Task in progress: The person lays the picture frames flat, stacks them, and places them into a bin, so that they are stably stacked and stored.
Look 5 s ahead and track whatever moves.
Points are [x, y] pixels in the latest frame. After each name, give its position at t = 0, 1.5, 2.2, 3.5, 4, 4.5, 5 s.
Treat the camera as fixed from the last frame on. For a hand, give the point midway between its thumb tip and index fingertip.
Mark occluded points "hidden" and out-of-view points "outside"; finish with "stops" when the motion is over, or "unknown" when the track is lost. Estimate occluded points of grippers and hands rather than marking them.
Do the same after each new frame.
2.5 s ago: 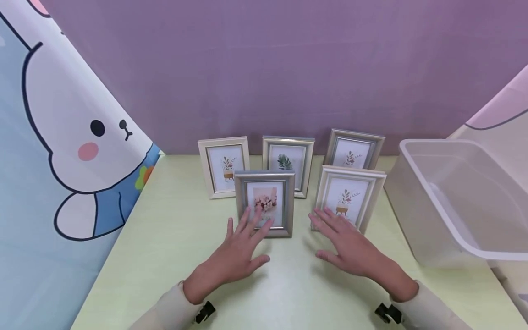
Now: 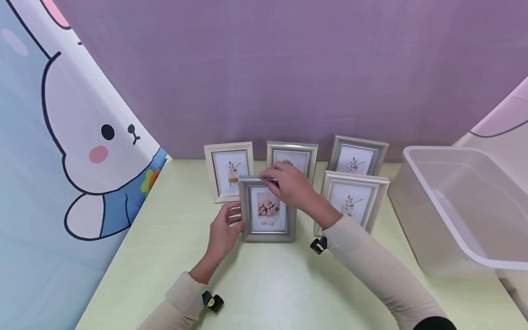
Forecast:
left hand: [242, 214] [236, 194] [248, 192] [233, 189] [233, 183] [236, 184] [237, 185]
right hand: [261, 180] [276, 175] [289, 190] [307, 201] [310, 204] stops

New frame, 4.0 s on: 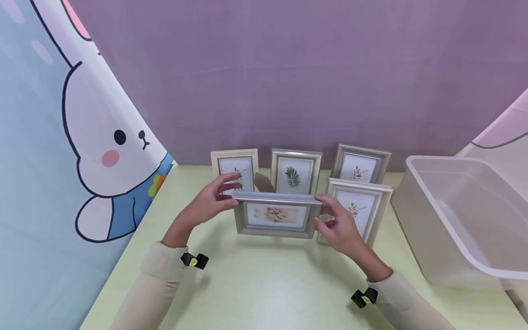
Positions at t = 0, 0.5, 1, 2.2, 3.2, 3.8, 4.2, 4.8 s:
gray picture frame with pink flower print: [276, 214] [277, 218] [278, 218] [280, 214] [276, 221] [273, 235] [273, 243] [272, 250]
left hand: [239, 188] [242, 189] [243, 189] [244, 191] [241, 193] [241, 205] [241, 215] [243, 222]
right hand: [314, 209] [316, 212] [317, 212] [317, 210] [314, 210] [308, 220] [305, 227] [305, 235]

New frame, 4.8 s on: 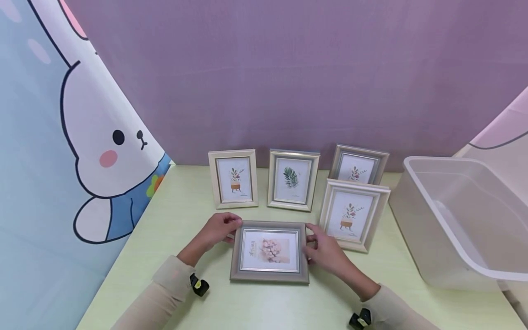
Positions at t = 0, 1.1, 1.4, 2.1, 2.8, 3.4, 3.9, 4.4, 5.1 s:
left hand: [240, 223] [244, 226] [243, 227] [245, 214] [276, 212] [303, 213] [319, 216] [323, 215] [321, 211]
right hand: [303, 236] [301, 244] [301, 244] [307, 235] [325, 202] [334, 183] stops

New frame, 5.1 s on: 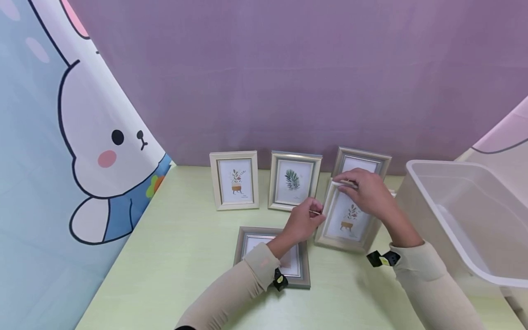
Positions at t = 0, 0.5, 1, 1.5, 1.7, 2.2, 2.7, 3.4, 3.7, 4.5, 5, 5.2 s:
cream picture frame with potted plant print: [350, 215] [349, 210] [343, 207] [333, 207] [328, 207] [310, 208] [303, 206] [300, 204] [298, 205] [295, 210] stops
left hand: [323, 214] [322, 205] [316, 199] [311, 194] [309, 192] [304, 188] [300, 187] [275, 183] [266, 179] stops
right hand: [336, 183] [338, 176] [342, 171] [344, 174] [342, 178] [339, 189] [336, 195] [338, 195] [337, 196] [334, 202] stops

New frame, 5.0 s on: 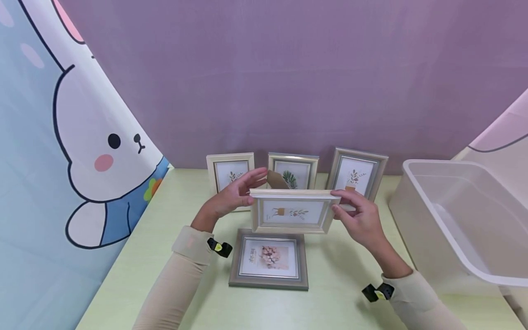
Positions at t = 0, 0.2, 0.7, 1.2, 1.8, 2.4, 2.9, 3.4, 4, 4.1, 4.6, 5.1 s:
cream picture frame with potted plant print: [293, 211] [293, 211] [293, 212] [292, 211] [287, 214] [280, 226] [273, 240] [270, 246] [270, 250] stops
left hand: [259, 183] [259, 183] [258, 184] [258, 185] [254, 189] [248, 193] [243, 206] [240, 214] [241, 219] [241, 220] [243, 224] [242, 226]
right hand: [331, 202] [331, 202] [331, 202] [329, 202] [323, 203] [314, 207] [306, 217] [301, 222] [300, 227] [300, 228] [300, 231] [299, 232]

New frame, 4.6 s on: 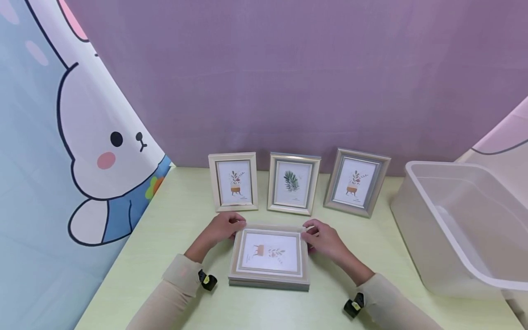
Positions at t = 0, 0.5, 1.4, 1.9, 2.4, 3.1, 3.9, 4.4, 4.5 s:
left hand: [244, 224] [243, 226] [251, 206] [263, 183] [269, 174] [269, 178] [270, 176] [272, 171] [273, 170]
right hand: [301, 232] [300, 233] [304, 211] [305, 181] [297, 161] [290, 158] [293, 156] [299, 151] [300, 151]

